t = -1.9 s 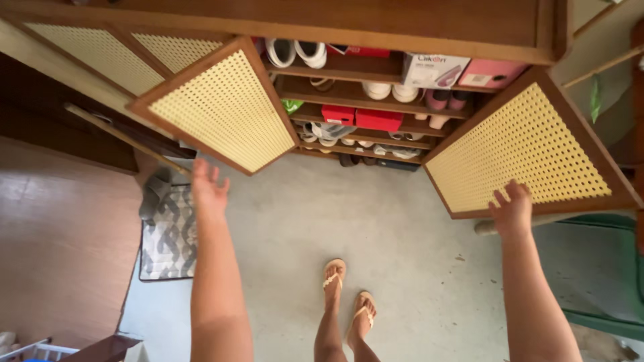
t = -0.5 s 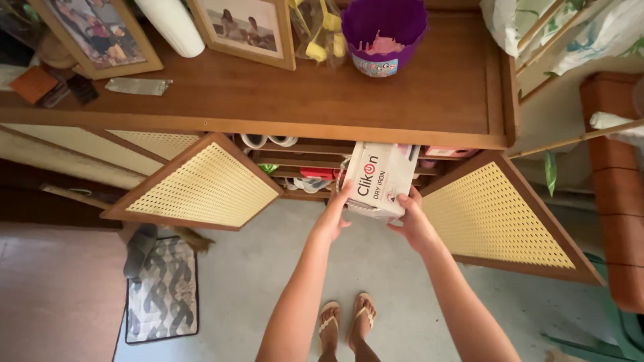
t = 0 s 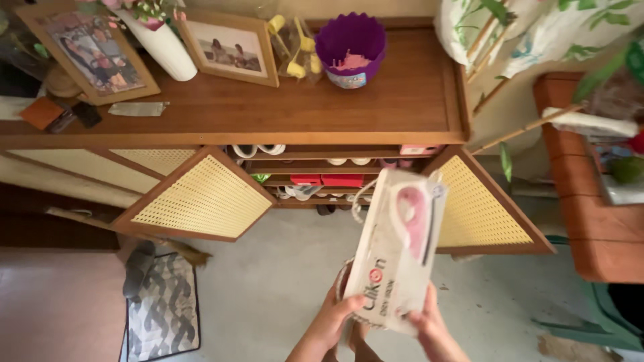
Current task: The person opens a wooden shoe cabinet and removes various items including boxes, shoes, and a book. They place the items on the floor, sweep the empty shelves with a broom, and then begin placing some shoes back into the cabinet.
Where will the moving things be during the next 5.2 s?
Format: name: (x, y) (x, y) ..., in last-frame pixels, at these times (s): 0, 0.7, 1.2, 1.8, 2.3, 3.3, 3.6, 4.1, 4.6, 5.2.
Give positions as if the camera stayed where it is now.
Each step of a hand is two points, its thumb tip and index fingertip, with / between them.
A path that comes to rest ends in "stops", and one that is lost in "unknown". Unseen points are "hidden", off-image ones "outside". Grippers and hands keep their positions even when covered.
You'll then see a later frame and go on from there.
white Clikon iron box: (399, 249) (435, 52) (449, 60) stops
purple plastic pot: (350, 50) (350, 50) (347, 40) (200, 91) (185, 75) stops
pink shoe box: (419, 150) (419, 150) (419, 150) (419, 150) (419, 150) (415, 149) (401, 170) (386, 210) (360, 120) (378, 68)
left hand: (360, 298)/(359, 263) (418, 74)/(402, 79) (352, 74)/(337, 57) (213, 113)/(199, 106) (307, 148)/(306, 149) (399, 145)/(392, 140) (366, 176)/(369, 167) (349, 265)/(348, 239) (321, 188)/(325, 168) (285, 149)/(272, 139)
right hand: (411, 308)/(415, 271) (466, 87)/(462, 78) (455, 154)/(459, 149) (434, 157)/(429, 165) (424, 155)/(429, 153) (404, 173)/(411, 149) (378, 223)/(392, 200) (365, 316)/(373, 278) (350, 242)/(361, 207) (376, 128)/(387, 109)

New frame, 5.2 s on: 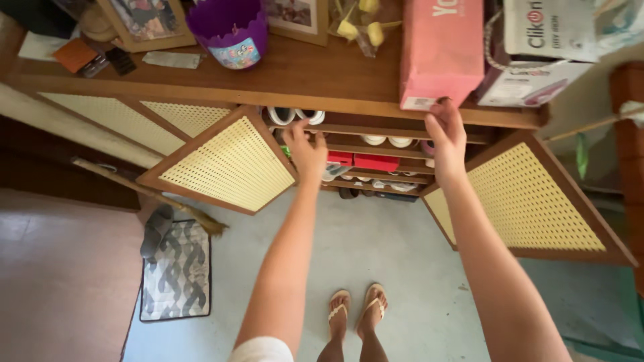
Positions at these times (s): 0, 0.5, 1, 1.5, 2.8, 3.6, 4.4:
pink shoe box: (441, 52) (425, 105) stops
pair of small white sneakers: (296, 116) (295, 124) (297, 208) (297, 237) hidden (302, 246) (302, 246)
dark blue book: hidden hidden hidden hidden (334, 96) (334, 132) (320, 210)
flat white and red box: hidden hidden (338, 108) hidden (353, 97) (372, 144) (359, 210)
left hand: (322, 130)/(310, 118) (310, 146)/(305, 138) (309, 237)/(305, 230) (307, 253)/(305, 249) (316, 87)/(296, 77) (307, 142)/(304, 138) (279, 228)/(288, 215)
right hand: (430, 119)/(444, 100) (355, 191)/(357, 175) (320, 216)/(323, 209) (312, 243)/(313, 240) (382, 94)/(397, 81) (393, 154)/(395, 145) (376, 258)/(375, 236)

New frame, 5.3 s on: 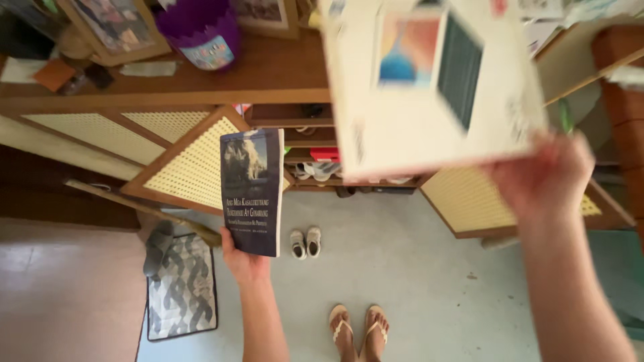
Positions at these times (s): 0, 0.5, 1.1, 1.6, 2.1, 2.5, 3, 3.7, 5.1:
dark blue book: (252, 191) (255, 189) (344, 203) (392, 214) (396, 217) (399, 252) (385, 253) (378, 241) (378, 241)
flat white and red box: (433, 85) outside hidden hidden hidden hidden hidden hidden hidden
black bottle: (312, 110) (312, 110) (312, 110) (331, 141) (349, 171) (367, 233) (366, 244) (361, 236) (361, 236)
pair of large white sneakers: (374, 123) (374, 123) (374, 123) (374, 123) (374, 123) (374, 123) (374, 123) (374, 123) (377, 163)
pair of maroon sneakers: (430, 124) (430, 124) (430, 124) (430, 124) (430, 124) (430, 124) (430, 124) (430, 124) (423, 211)
left hand: (222, 228)/(233, 210) (220, 225)/(230, 206) (313, 209)/(309, 198) (322, 89)/(304, 81) (361, 202)/(337, 171) (374, 243)/(362, 232) (369, 249)/(365, 238) (394, 130)/(378, 107) (365, 213)/(364, 200)
right hand: (540, 139)/(513, 103) outside (360, 212)/(357, 206) (407, 221)/(404, 214) (416, 225)/(407, 220) (409, 261)/(407, 256) (390, 261)/(391, 258) (429, 147)/(444, 124) (429, 247)/(434, 238)

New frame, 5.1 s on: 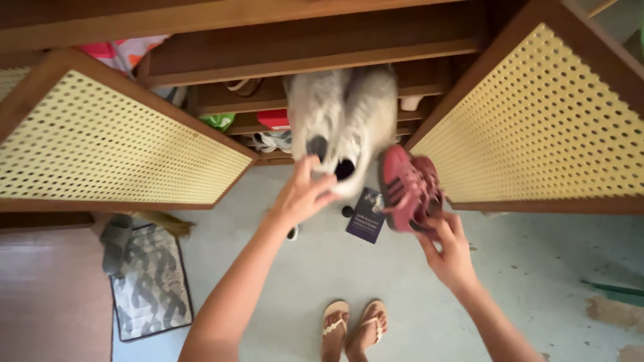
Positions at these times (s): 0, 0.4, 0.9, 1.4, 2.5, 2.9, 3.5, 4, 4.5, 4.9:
pair of large white sneakers: (340, 131) (330, 182) (315, 200) (313, 209) (303, 197) stops
pair of maroon sneakers: (411, 188) (403, 217) (401, 233) (397, 226) (380, 217) stops
clear plastic bag: (374, 96) (370, 105) (387, 117) (387, 117) (348, 185) (324, 228) stops
plastic-wrapped gold item: hidden hidden hidden hidden hidden hidden (361, 153) (339, 230) (344, 234) (348, 238)
tan strapped sandal: (243, 86) (243, 86) (243, 86) (243, 86) (243, 86) (243, 86) (243, 86) (243, 86) (242, 88) (240, 101)
left hand: (337, 197)/(333, 181) (317, 256)/(313, 242) (312, 262)/(309, 248) (319, 237)/(314, 227) (306, 175)/(301, 168) (368, 96)/(363, 79) (364, 200)/(365, 196) (266, 186)/(263, 176) (226, 67)/(217, 61) (216, 113)/(215, 108)
right hand: (420, 235)/(426, 222) (402, 253)/(410, 243) (395, 242)/(399, 236) (388, 236)/(392, 230) (354, 227)/(362, 224) (369, 194)/(375, 176) (417, 179)/(402, 170) (355, 230)/(356, 223) (336, 203)/(338, 194) (264, 150)/(270, 136)

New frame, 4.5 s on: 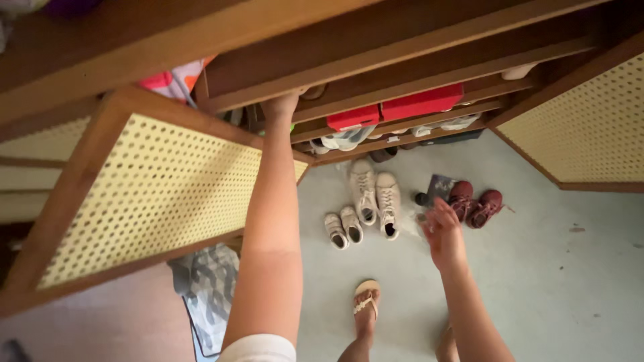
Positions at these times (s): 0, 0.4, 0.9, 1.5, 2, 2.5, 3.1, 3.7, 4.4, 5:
tan strapped sandal: (312, 92) (334, 108) (427, 245) (461, 248) (465, 273) (440, 215) (440, 215) (440, 215) hidden hidden
tan strapped sandal: hidden hidden hidden (409, 221) (412, 247) (406, 223) stops
narrow red shoe box: (353, 119) (353, 119) (353, 119) (353, 119) (353, 119) (353, 119) (358, 120) (348, 121) (366, 198) (442, 214)
wide red shoe box: (423, 103) (423, 103) (423, 103) (423, 103) (423, 103) (423, 103) (421, 108) (411, 111) (438, 182) (490, 229)
left hand: (294, 70)/(282, 66) (307, 126)/(306, 121) (317, 72)/(314, 70) (411, 251)/(399, 233) (423, 264)/(409, 253) (390, 178)/(357, 174) (340, 112)/(327, 120) (336, 115)/(324, 125) (372, 261)/(368, 235) (428, 255)/(418, 231)
right hand: (440, 209)/(437, 197) (373, 163)/(371, 144) (429, 248)/(420, 237) (456, 258)/(462, 249) (454, 277)/(471, 279) (452, 196)/(475, 186) (445, 98)/(464, 93) (440, 98)/(447, 99) (483, 247)/(475, 221) (501, 277)/(503, 267)

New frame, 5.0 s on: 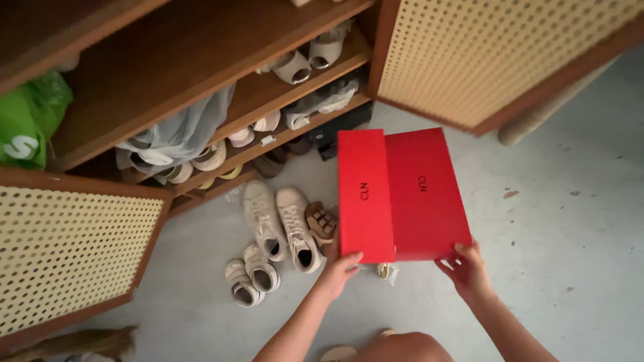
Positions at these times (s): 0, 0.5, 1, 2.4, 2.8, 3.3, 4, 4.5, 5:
pair of beige heeled shoes: outside outside outside (303, 211) (314, 220) stops
pair of small metallic dress shoes: (307, 57) (307, 57) (307, 57) (307, 57) (307, 57) (323, 53) (389, 207) (503, 257) (499, 257)
left hand: (359, 253)/(343, 226) (364, 209)/(345, 185) outside (294, 254)/(295, 240) (279, 221)/(270, 203) (328, 67)/(312, 39) (391, 249)/(395, 240) (481, 274)/(504, 262) (481, 290)/(493, 276)
right hand: (459, 247)/(458, 235) (458, 234)/(458, 231) (359, 20)/outside (329, 245)/(328, 231) (336, 246)/(341, 217) (384, 234)/(384, 215) (392, 257)/(403, 227) (493, 290)/(515, 287) (477, 275)/(489, 278)

